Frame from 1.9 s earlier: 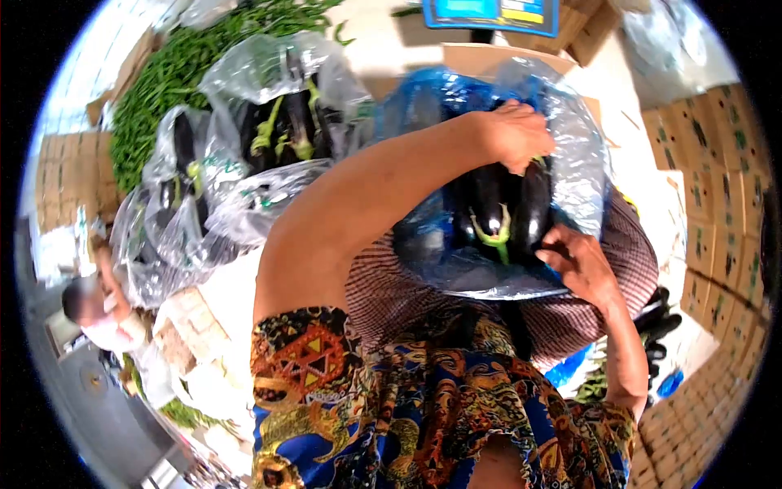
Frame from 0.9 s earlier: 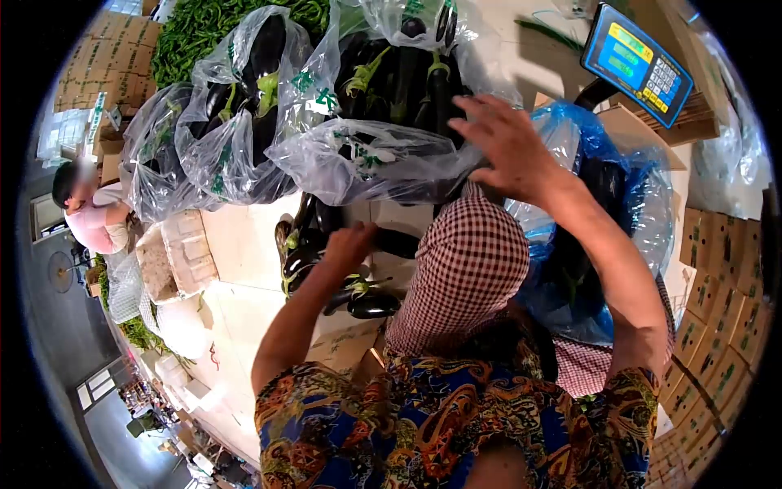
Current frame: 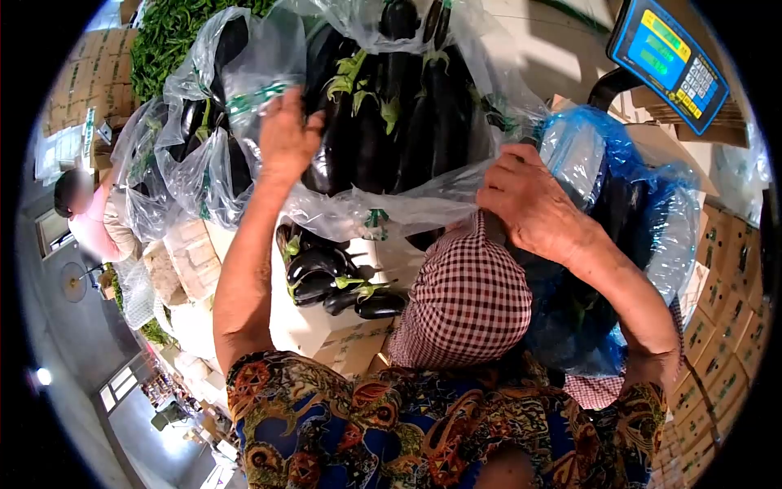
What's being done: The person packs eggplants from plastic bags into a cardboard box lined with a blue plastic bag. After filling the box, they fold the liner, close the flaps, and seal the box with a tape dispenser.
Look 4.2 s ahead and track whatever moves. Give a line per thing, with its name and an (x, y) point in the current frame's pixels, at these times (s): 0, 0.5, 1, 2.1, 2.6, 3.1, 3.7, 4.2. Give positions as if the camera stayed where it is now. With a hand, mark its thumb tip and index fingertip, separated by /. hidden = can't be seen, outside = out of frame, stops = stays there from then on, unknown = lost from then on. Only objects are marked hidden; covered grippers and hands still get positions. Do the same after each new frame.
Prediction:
large eggplant with a long scar: (321, 76) (311, 80) (321, 86) (358, 117) (734, 216) (723, 212) (321, 285) (322, 215)
left hand: (317, 113)/(303, 91) (338, 120)/(313, 92) (330, 79)/(313, 60) (336, 246)/(273, 115) (693, 345)/(735, 206) (684, 307)/(713, 228) (311, 342)/(307, 298) (348, 267)/(345, 246)
right hand: (505, 213)/(494, 206) (484, 203)/(477, 194) (463, 132)/(455, 105) (538, 225)/(522, 187) (743, 292)/(754, 213) (728, 311)/(732, 233) (551, 241)/(540, 209) (490, 218)/(475, 195)

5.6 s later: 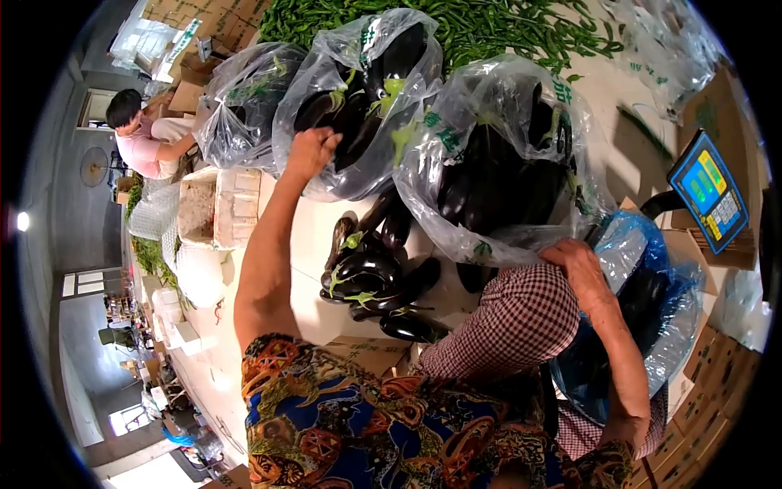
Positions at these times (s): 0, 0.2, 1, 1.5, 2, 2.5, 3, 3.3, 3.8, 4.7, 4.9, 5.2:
plump eggplant with a brown spot: (318, 112) (308, 129) (291, 112) (412, 95) (680, 311) (659, 358) (670, 358) (675, 363) (674, 367) (370, 289) (372, 277) (370, 275)
left hand: (339, 137)/(332, 142) (305, 181)/(301, 174) (307, 121)/(290, 104) (375, 67)/(416, 48) (679, 257)/(667, 239) (682, 341)/(674, 300) (655, 371)/(689, 304) (658, 374)/(696, 305) (682, 360)/(691, 315) (384, 310)/(389, 269) (397, 318)/(402, 275) (415, 322)/(421, 290)
right hand: (561, 268)/(548, 253) (564, 268)/(545, 258) (567, 280)/(550, 266) (585, 291)/(580, 272) (685, 349)/(676, 285) (658, 389)/(654, 338) (663, 390)/(669, 336) (668, 394)/(671, 338) (669, 396)/(672, 340) (619, 322)/(622, 299) (604, 304)/(607, 283) (588, 300)/(588, 281)

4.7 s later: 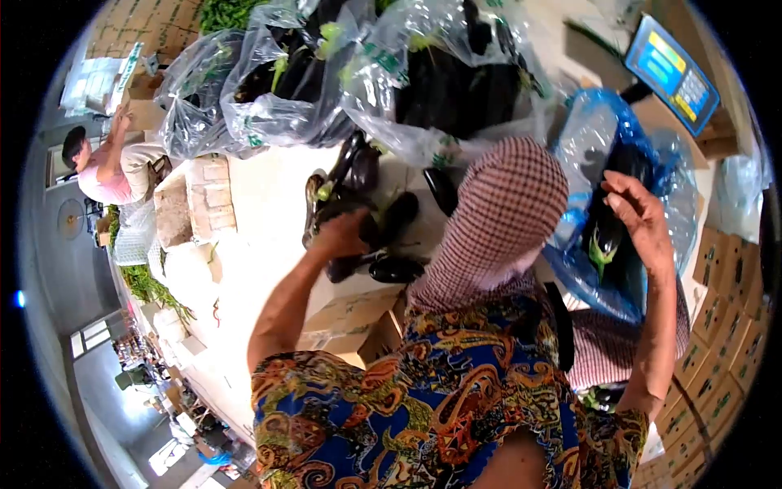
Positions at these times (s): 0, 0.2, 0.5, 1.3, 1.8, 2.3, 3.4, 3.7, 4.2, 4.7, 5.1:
plump eggplant with a brown spot: (347, 235) (346, 220) (344, 219) (344, 219) (344, 219) (344, 219) hidden hidden hidden hidden hidden
long curved glossy eggplant: (297, 73) (297, 73) (297, 73) (297, 73) (295, 72) (235, 73) (684, 207) (678, 226) (664, 215) (659, 217) (656, 219)
dark eggplant with a pronged green cap: (610, 214) (610, 214) (610, 214) (610, 214) (610, 214) (610, 214) (610, 214) (610, 214) (610, 214) (631, 216) (632, 216)
left hand: (365, 252)/(362, 210) (380, 257)/(377, 212) (400, 258)/(399, 224) (315, 94)/(285, 99) (295, 90)/(282, 87) (197, 86)/(210, 88) (686, 173)/(672, 164) (684, 201)/(663, 205) (659, 232)/(647, 228) (631, 235)/(655, 210) (638, 220)/(668, 209)
right hand: (613, 199)/(609, 175) (589, 177)/(587, 158) (571, 179)/(566, 161) (566, 178)/(559, 162) (575, 192)/(569, 174) (588, 202)/(583, 185) (685, 269)/(670, 236) (682, 272)/(664, 255) (658, 243)/(646, 238) (626, 252)/(641, 256) (622, 254)/(641, 250)

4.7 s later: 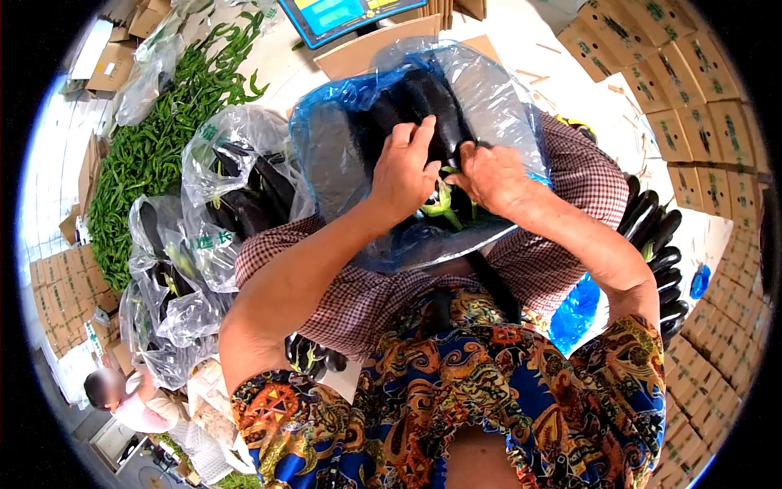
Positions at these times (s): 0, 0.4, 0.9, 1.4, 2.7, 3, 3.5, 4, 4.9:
long curved glossy eggplant: (440, 116) (441, 120) (432, 117) (429, 117) (420, 117) (428, 117) (423, 121) (425, 124) (431, 124)
dark eggplant with a pronged green cap: (412, 153) (406, 147) (395, 146) (381, 151) (369, 168) (372, 162) (363, 172) (373, 164) (366, 157)
left hand: (434, 162)/(427, 119) (426, 144)/(436, 101) (413, 193)/(435, 181) (423, 195)/(436, 181) (389, 190)/(418, 171) (400, 186)/(426, 159) (390, 212)/(404, 169) (395, 202)/(417, 160) (395, 191)/(407, 182)
right hand: (450, 177)/(473, 158) (451, 181)/(469, 153) (457, 176)/(468, 148) (451, 174)/(465, 126) (440, 171)/(456, 121) (452, 181)/(460, 127) (447, 182)/(441, 112) (429, 131)/(432, 86) (440, 131)/(418, 128)

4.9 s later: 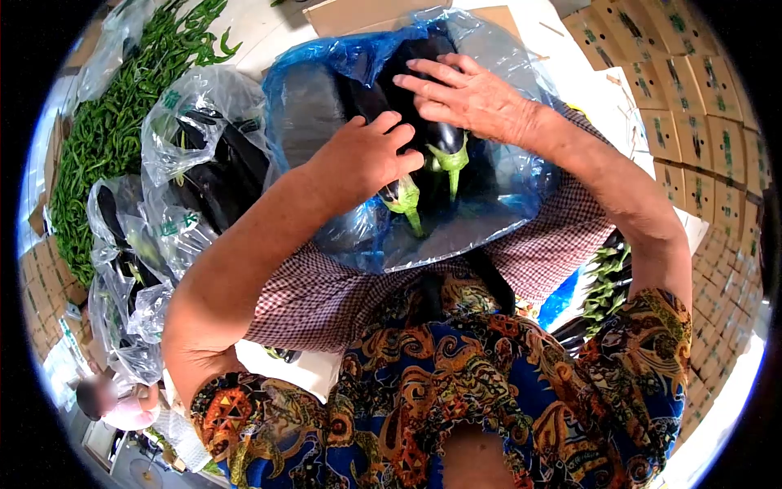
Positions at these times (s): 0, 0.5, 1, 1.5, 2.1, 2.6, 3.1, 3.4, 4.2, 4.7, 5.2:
long curved glossy eggplant: (437, 95) (481, 64) (552, 153) (448, 135) (448, 140) (447, 137) (445, 138) (448, 141) (448, 131) stops
dark eggplant with a pronged green cap: (380, 137) (380, 136) (376, 136) (380, 135) (385, 136) (389, 132) (392, 134) (391, 139) (396, 134) (403, 134) (405, 139)
left hand: (392, 171)/(405, 160) (378, 171)/(408, 157) (373, 171)/(407, 157) (373, 169)/(407, 156) (378, 162)/(410, 152) (387, 166)/(412, 154) (410, 195)/(426, 175) (415, 206)/(427, 180) (434, 202)/(439, 172) (427, 188)/(443, 160) (331, 59)/(326, 46)
right hand: (446, 104)/(423, 99) (471, 49)/outside (469, 103)/(472, 117) (408, 99)/(452, 78) (423, 119)/(449, 89) (421, 113)/(448, 96) (444, 86)/(455, 71) (448, 228)/(449, 228) (439, 212)/(453, 202) (446, 208)/(458, 198) (436, 56)/(436, 46)

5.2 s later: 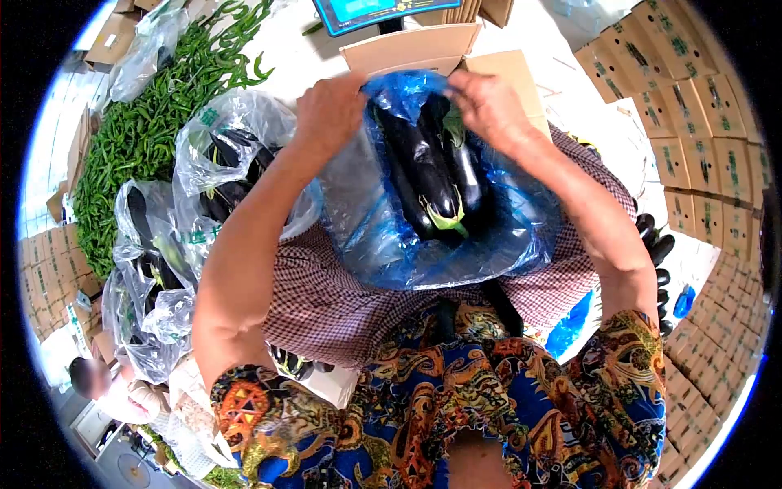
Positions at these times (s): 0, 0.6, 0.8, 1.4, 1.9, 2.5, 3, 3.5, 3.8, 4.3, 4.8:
blue plastic liner bag: (434, 183) (423, 190) (425, 190) (419, 205) (422, 216) (440, 174) (432, 159) stops
left hand: (362, 96)/(357, 83) (358, 179)/(341, 150) (372, 225)/(363, 205) (389, 270)/(384, 245) (404, 262)/(400, 227) (395, 179)/(377, 150) (444, 139)/(446, 105) (419, 80)/(416, 81) (411, 92)/(422, 90) (418, 107)/(414, 108) (390, 64)/(396, 53)
right hand: (454, 98)/(455, 88) (514, 191)/(523, 163) (496, 220)/(496, 222) (501, 231)/(505, 237) (516, 261)/(506, 219) (520, 180)/(532, 134) (453, 131)/(440, 127) (446, 140)/(450, 135) (432, 128)/(431, 124) (438, 127)/(432, 111) (438, 132)/(432, 112)

